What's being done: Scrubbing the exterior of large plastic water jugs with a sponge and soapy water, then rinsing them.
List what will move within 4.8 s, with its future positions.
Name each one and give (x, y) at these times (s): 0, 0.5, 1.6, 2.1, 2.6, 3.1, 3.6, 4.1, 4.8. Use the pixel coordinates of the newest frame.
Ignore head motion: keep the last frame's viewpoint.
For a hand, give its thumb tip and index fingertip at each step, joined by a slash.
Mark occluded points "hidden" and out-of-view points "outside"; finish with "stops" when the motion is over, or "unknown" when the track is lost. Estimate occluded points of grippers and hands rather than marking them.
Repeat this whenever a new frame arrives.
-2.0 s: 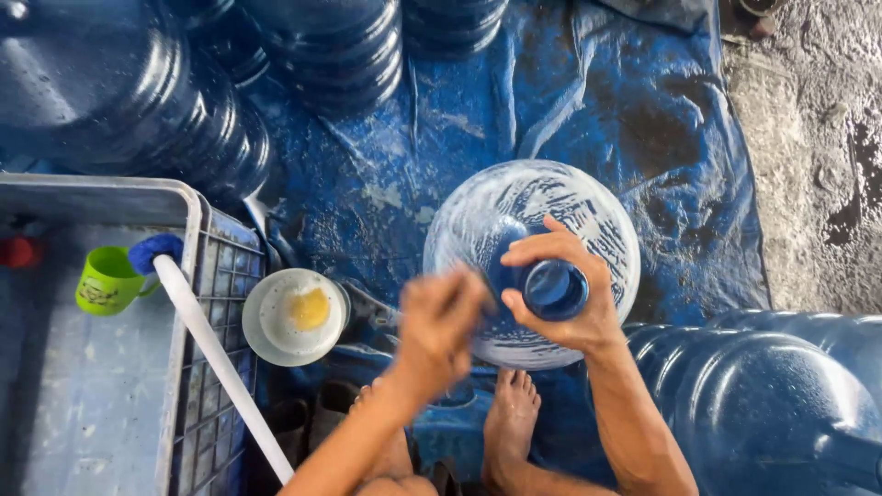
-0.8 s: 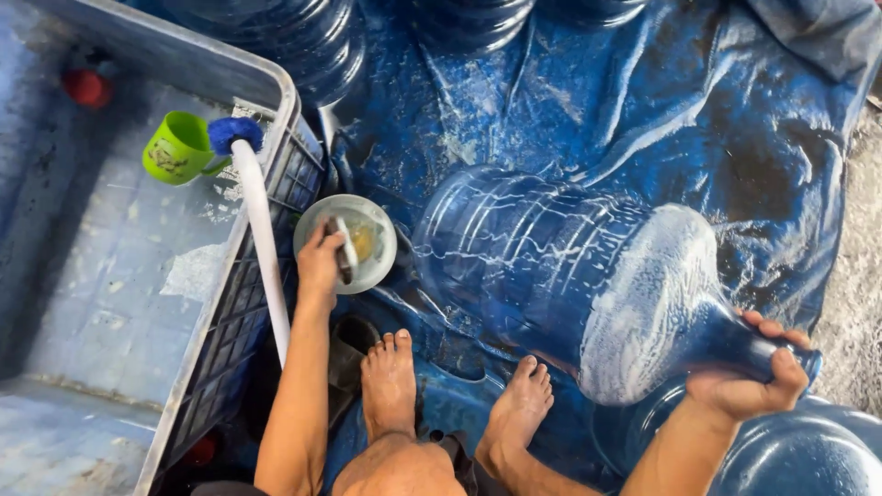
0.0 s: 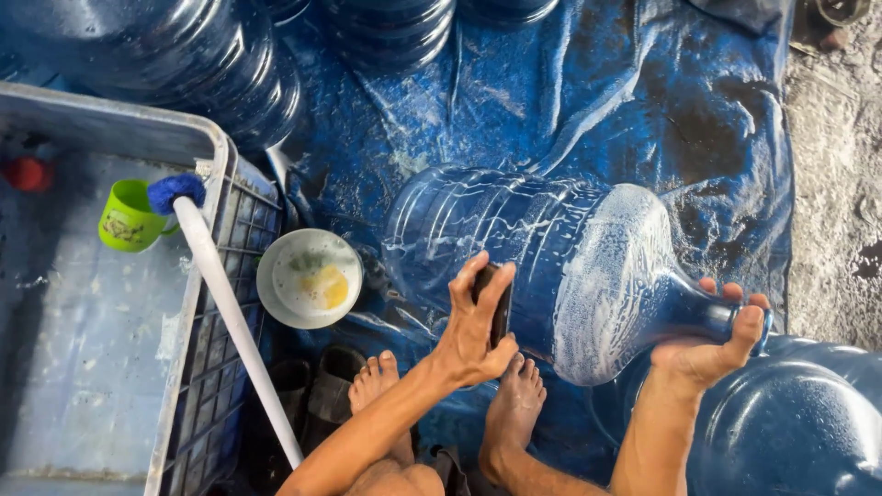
large blue plastic water jug: (554, 271) (547, 270) (546, 293) (552, 284) (568, 268) (559, 279) (561, 296) (572, 279) (565, 277)
small hand scrub brush: (495, 303) (494, 314) (499, 217) (495, 259) (503, 323) (491, 303) (512, 239) (557, 225) (488, 257)
left hand: (509, 334)/(511, 270) (506, 327)/(490, 270) (511, 241)/(502, 173) (509, 277)/(494, 206) (520, 335)/(492, 279) (508, 312)/(480, 255) (522, 257)/(512, 194) (554, 246)/(554, 190) (497, 275)/(493, 223)
right hand: (756, 316)/(765, 304) (727, 315)/(742, 299) (729, 333)/(745, 308) (734, 296)/(758, 291) (734, 297)/(755, 297) (722, 316)/(743, 301) (727, 325)/(746, 313) (748, 296)/(751, 293) (747, 292)/(749, 286)

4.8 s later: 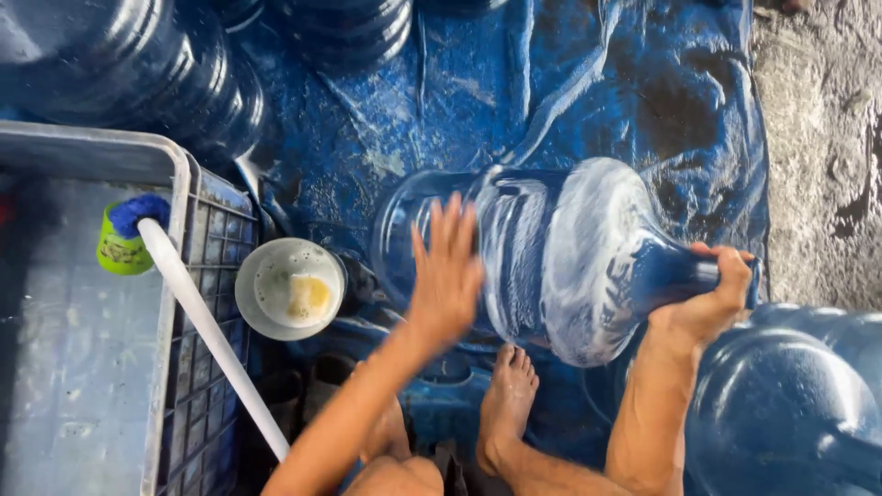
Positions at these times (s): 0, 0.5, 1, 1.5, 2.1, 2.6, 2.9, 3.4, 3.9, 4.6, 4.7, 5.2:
large blue plastic water jug: (551, 259) (553, 251) (551, 253) (553, 247) (548, 264) (538, 276) (531, 288) (541, 277) (549, 268) (552, 250) (550, 248) (559, 249)
small hand scrub brush: (469, 245) (466, 249) (493, 226) (500, 258) (457, 230) (485, 227) (466, 208) (489, 228) (513, 224) (462, 223) (513, 268) (474, 256)
left hand: (479, 263)/(470, 211) (476, 267)/(464, 211) (500, 260)/(507, 204) (507, 280)/(494, 220) (459, 246)/(456, 193) (473, 219)/(489, 172) (477, 184)/(480, 162) (478, 221)/(499, 177) (510, 252)/(518, 185) (470, 241)/(445, 186) (520, 299)/(512, 233) (482, 275)/(459, 212)
right hand: (735, 259)/(738, 254) (744, 256)/(757, 241) (733, 272)/(751, 259) (721, 267)/(738, 253) (713, 284)/(729, 264) (702, 298)/(717, 275) (691, 314)/(705, 284) (716, 297)/(726, 274) (721, 286)/(738, 264) (727, 268)/(747, 252) (726, 267)/(741, 248) (698, 311)/(729, 284)

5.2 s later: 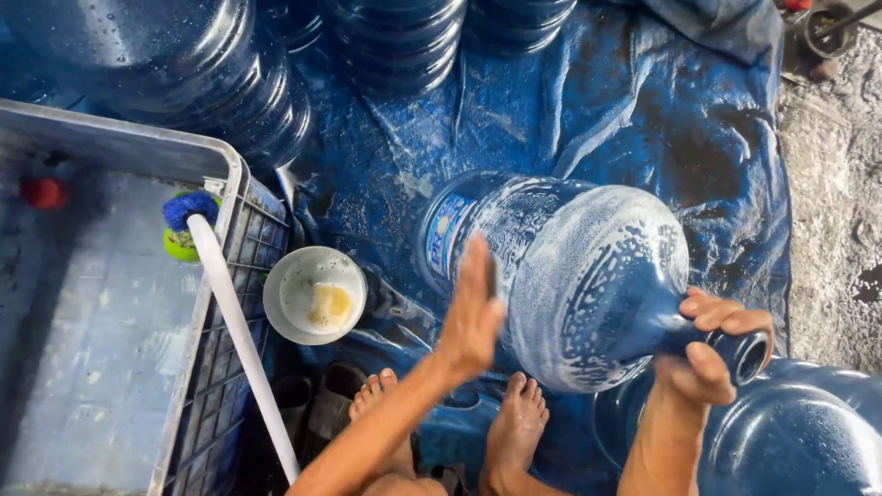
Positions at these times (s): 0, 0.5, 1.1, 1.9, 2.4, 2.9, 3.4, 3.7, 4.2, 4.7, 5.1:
large blue plastic water jug: (572, 280) (575, 279) (566, 294) (574, 309) (578, 283) (581, 284) (572, 294) (579, 277) (565, 289) (558, 291) (555, 285)
small hand scrub brush: (492, 278) (506, 270) (528, 242) (328, 294) (501, 301) (510, 264) (534, 221) (517, 288) (537, 190) (493, 233) (495, 275)
left hand: (497, 298)/(481, 235) (505, 296)/(502, 239) (523, 264)/(533, 208) (329, 290)/(311, 265) (514, 319)/(493, 271) (528, 287)/(513, 231) (539, 249)/(541, 180) (530, 298)/(514, 241) (545, 188)/(538, 157) (504, 242)/(492, 192) (512, 287)/(493, 228)
right hand: (703, 351)/(735, 327) (751, 322)/(745, 317) (729, 339)/(744, 317) (782, 349)/(776, 330) (770, 325)/(774, 306) (772, 316)/(768, 296) (748, 331)/(760, 307) (742, 323)/(760, 301) (710, 338)/(728, 302) (714, 316)/(742, 275) (738, 313)/(761, 288)

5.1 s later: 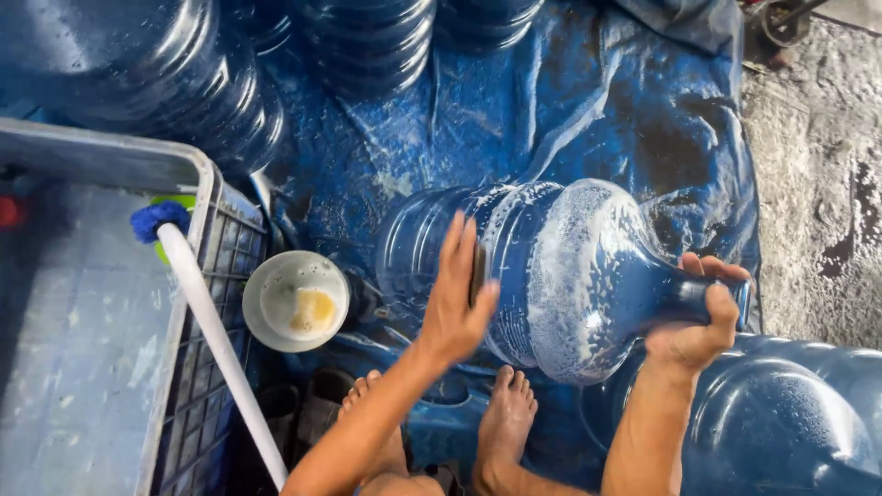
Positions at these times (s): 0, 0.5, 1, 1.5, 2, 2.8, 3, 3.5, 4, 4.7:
large blue plastic water jug: (540, 278) (533, 287) (538, 268) (547, 300) (562, 273) (548, 292) (550, 298) (549, 298) (551, 296) (547, 291)
small hand scrub brush: (478, 271) (502, 231) (521, 291) (512, 201) (372, 288) (350, 288) (440, 283) (487, 282) (384, 237) (389, 245)
left hand: (496, 283)/(474, 224) (502, 254)/(503, 200) (555, 327)/(525, 253) (522, 203)/(520, 182) (366, 289)/(357, 248) (375, 300)/(352, 253) (472, 295)/(442, 242) (508, 308)/(467, 233) (408, 237)/(377, 219) (412, 246)/(370, 221)
right hand: (718, 296)/(738, 270) (706, 301)/(710, 278) (712, 282)/(723, 267) (733, 320)/(743, 296) (759, 315)/(754, 301) (741, 319)/(736, 294) (740, 319)/(739, 302) (737, 325)/(728, 306) (738, 330)/(733, 316) (728, 319)/(717, 303)

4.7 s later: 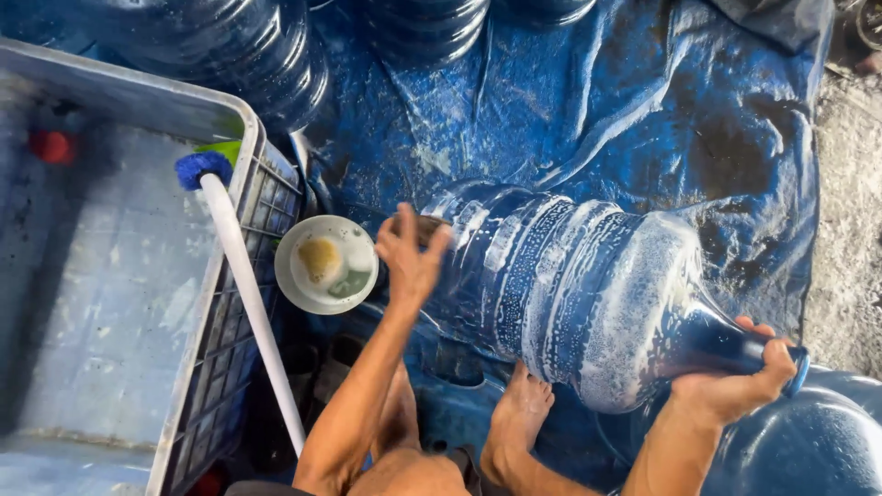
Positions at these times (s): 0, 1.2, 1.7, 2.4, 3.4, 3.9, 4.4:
large blue plastic water jug: (582, 296) (588, 292) (595, 298) (596, 289) (604, 285) (603, 288) (621, 275)
small hand scrub brush: (423, 230) (505, 253) (438, 228) (435, 213) (333, 255) (472, 235) (490, 231)
left hand: (447, 234)/(407, 203) (533, 282)/(504, 219) (465, 232)/(427, 203) (462, 217)/(414, 194) (360, 260)/(310, 239) (493, 235)/(482, 221) (521, 241)/(494, 227)
right hand: (781, 352)/(769, 332) (768, 371)/(781, 346) (768, 380)/(784, 360) (774, 376)/(788, 356) (809, 352)/(784, 347) (789, 382)/(793, 370) (809, 366)/(794, 348)

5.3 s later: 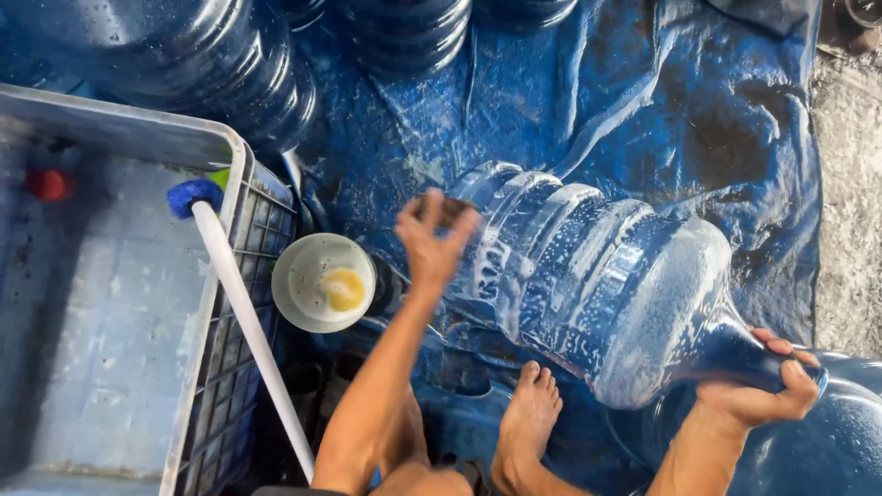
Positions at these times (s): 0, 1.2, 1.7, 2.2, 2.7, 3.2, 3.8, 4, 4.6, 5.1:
large blue plastic water jug: (609, 289) (598, 300) (571, 291) (555, 294) (586, 300) (594, 274) (597, 279) (591, 265) (591, 301) (587, 292)
small hand scrub brush: (445, 212) (512, 219) (460, 232) (464, 253) (511, 204) (457, 282) (458, 270) (465, 282) (518, 245) (486, 252)
left hand: (474, 214)/(433, 193) (543, 238)/(515, 203) (480, 244)/(471, 208) (478, 281)/(469, 227) (524, 179)/(525, 173) (475, 300)/(448, 273) (485, 301)/(452, 250) (487, 306)/(451, 266) (518, 264)/(510, 214) (488, 279)/(496, 236)
right hand: (799, 372)/(803, 361) (800, 369)/(803, 340) (746, 373)/(772, 345) (747, 355)/(759, 328) (788, 358)/(798, 328) (808, 324)/(796, 321) (813, 329)/(797, 320) (794, 340)/(800, 327) (812, 350)/(800, 341) (807, 334)/(777, 317)

